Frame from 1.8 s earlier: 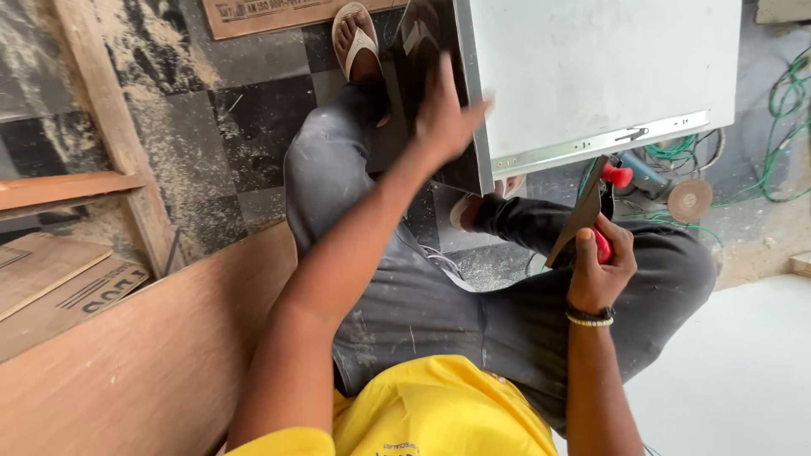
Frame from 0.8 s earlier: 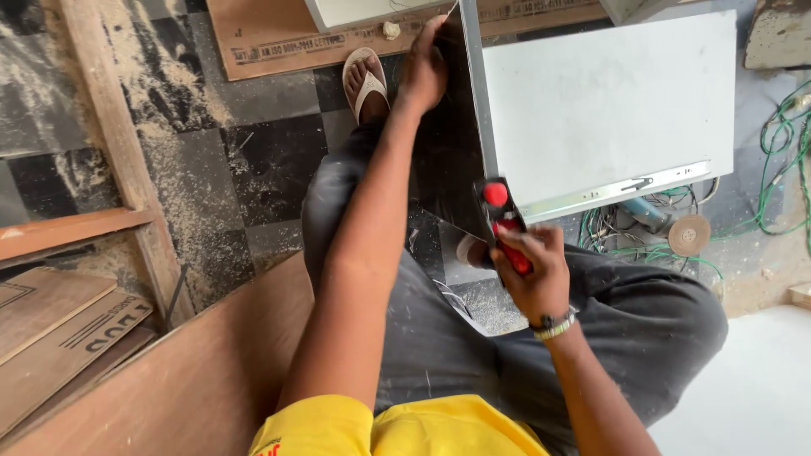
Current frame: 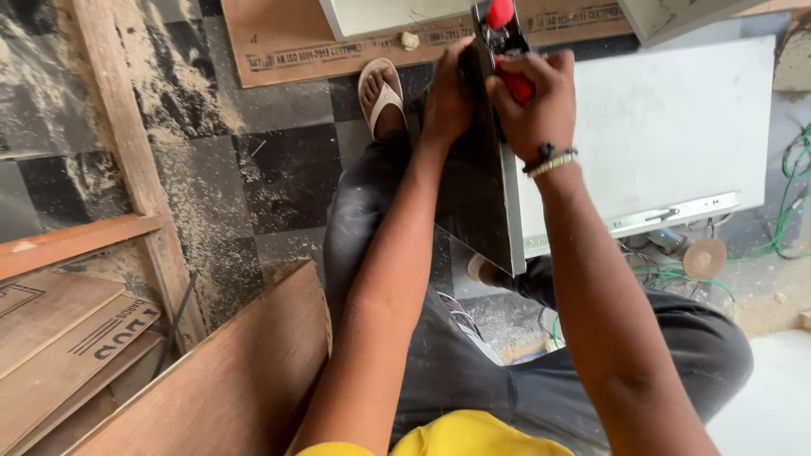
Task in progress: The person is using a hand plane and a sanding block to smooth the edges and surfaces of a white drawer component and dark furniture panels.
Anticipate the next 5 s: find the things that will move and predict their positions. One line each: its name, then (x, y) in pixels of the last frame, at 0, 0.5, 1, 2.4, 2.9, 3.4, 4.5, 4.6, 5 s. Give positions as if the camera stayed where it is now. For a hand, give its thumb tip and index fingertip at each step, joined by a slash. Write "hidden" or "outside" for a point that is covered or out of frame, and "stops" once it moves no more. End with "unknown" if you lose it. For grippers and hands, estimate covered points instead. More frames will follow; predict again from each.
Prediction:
white drawer with dark grey front panel: (606, 149) (632, 140) (612, 164) (535, 170) (623, 181) (605, 196) (617, 187) (623, 202) (621, 228)
hand plane with red handles: (504, 53) (506, 17) (725, 258) outside outside stops
left hand: (495, 81)/(471, 39) (465, 64)/(470, 32) (499, 40)/(490, 27) (507, 77)/(491, 55) (486, 124)/(473, 120) (434, 197)/(427, 208) (413, 180)/(417, 205) (409, 189)/(415, 213) (406, 225)/(403, 246)
right hand: (492, 83)/(504, 61) outside (720, 265)/(718, 260) outside (511, 240)/(533, 214) (512, 238)/(531, 237) (641, 261)/(678, 277) (656, 268)/(696, 282) (750, 238)/(743, 244)

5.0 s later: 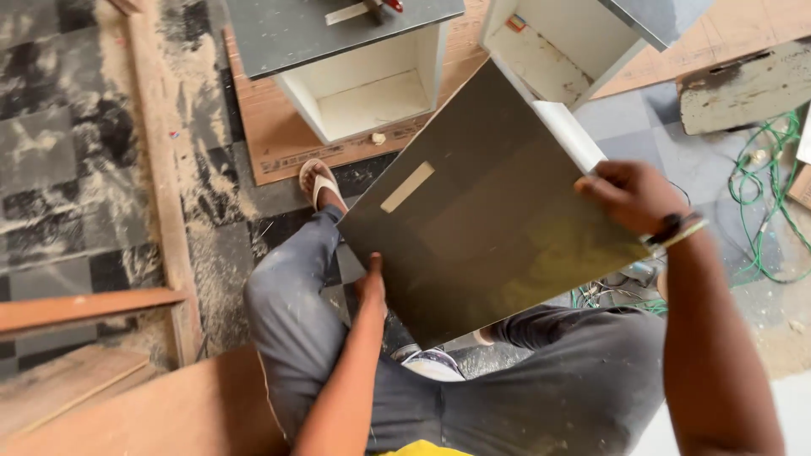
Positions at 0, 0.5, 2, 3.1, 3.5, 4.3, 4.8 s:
white drawer with dark grey front panel: (501, 203) (533, 159) (493, 195) (514, 145) (530, 107) (582, 108) (545, 134)
left hand: (377, 256)/(382, 280) (429, 199)/(397, 170) (439, 262)/(434, 260) (455, 191)/(469, 194) (517, 141)/(519, 166) (633, 171)/(648, 190) (437, 204)/(416, 202)
right hand: (583, 186)/(591, 196) (646, 91)/(657, 93) (578, 223)/(582, 209) (558, 203)/(564, 197) (605, 125)/(607, 122) (702, 89)/(689, 91) (665, 107)/(654, 102)

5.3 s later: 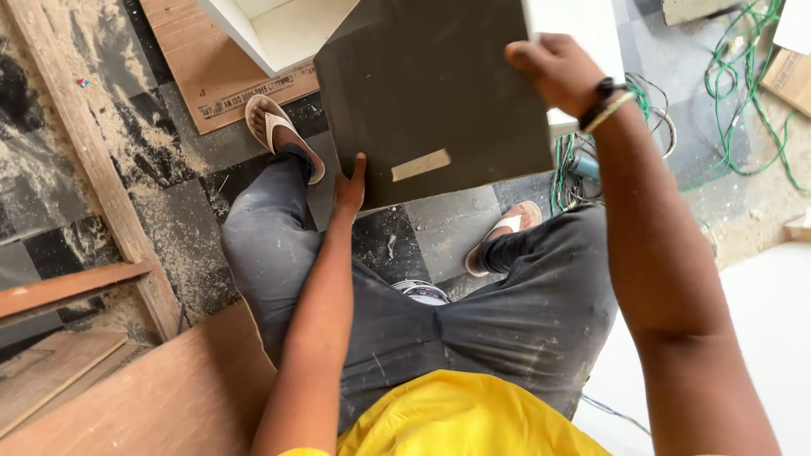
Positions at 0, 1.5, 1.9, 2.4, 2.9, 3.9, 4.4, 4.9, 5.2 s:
white drawer with dark grey front panel: (463, 95) (457, 118) (457, 114) (423, 128) (379, 134) (440, 117) (450, 108) stops
hand plane with red handles: outside outside outside outside outside (446, 304) (396, 294) (386, 284) (346, 225)
left hand: (364, 155)/(353, 161) (332, 157)/(357, 143) (334, 124)/(338, 117) (324, 93)/(323, 108) (275, 90)/(313, 122) (443, 273)/(386, 220) (421, 238)/(384, 214) (416, 238)/(374, 212) (423, 238)/(386, 214)
right hand: (517, 46)/(523, 70) (369, 226)/(391, 224) (391, 222)/(407, 214) (387, 24)/(401, 24) outside (501, 295)/(471, 262) (424, 299)/(421, 277) (416, 295)/(414, 278) (382, 235)/(384, 219)

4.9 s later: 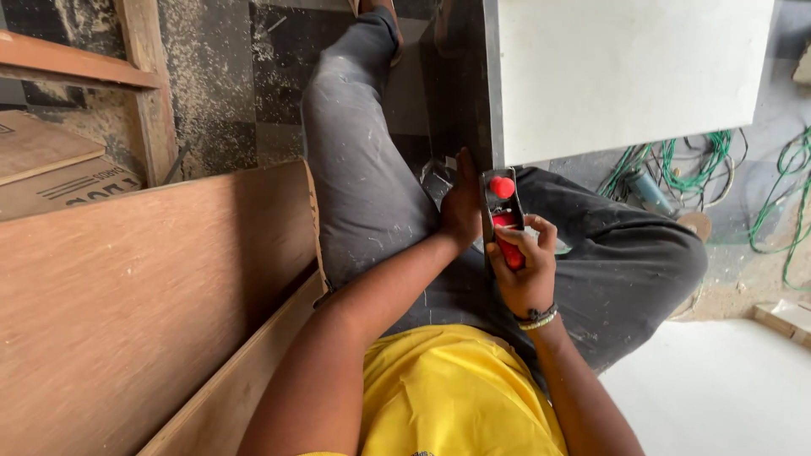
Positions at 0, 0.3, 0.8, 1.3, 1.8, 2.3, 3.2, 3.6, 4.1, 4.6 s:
white drawer with dark grey front panel: (596, 73) (595, 73) (597, 72) (595, 87) (596, 74) (593, 75) (594, 77) (594, 88) stops
hand plane with red handles: (504, 220) (501, 144) (504, 195) (506, 242) (494, 117) (491, 43) (489, 168) (487, 220) (488, 73) (493, 186)
left hand: (486, 193)/(461, 149) (490, 197)/(470, 156) (488, 195)/(466, 156) (486, 194)/(460, 143) (482, 189)/(469, 144) (479, 175)/(468, 139) (475, 173)/(467, 138) (480, 182)/(453, 137) (477, 190)/(471, 149) (479, 190)/(461, 158)
right hand: (491, 247)/(501, 229) (487, 173)/(500, 157) (480, 33)/(494, 19) (494, 265)/(503, 249) (480, 145)/(490, 129) (475, 54)/(487, 47) unknown

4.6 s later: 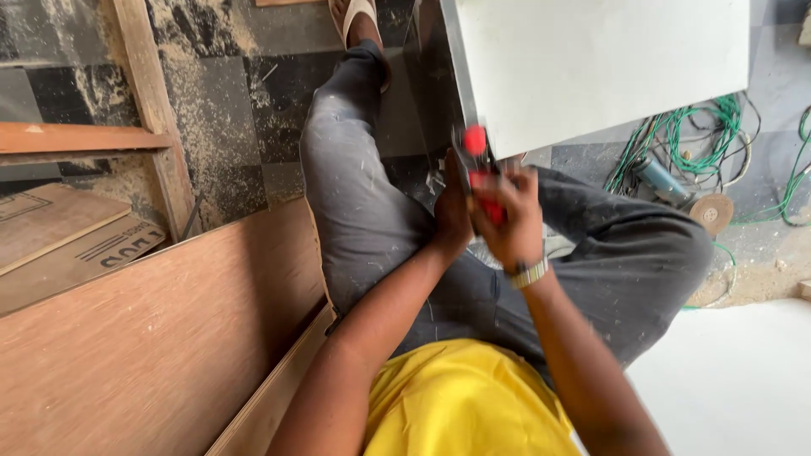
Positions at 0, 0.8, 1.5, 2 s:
hand plane with red handles: (480, 175) (486, 207) (487, 170) (467, 123)
right hand: (471, 203)/(480, 186) (478, 242)/(487, 224) (479, 197)/(488, 182) (460, 151)/(468, 135)

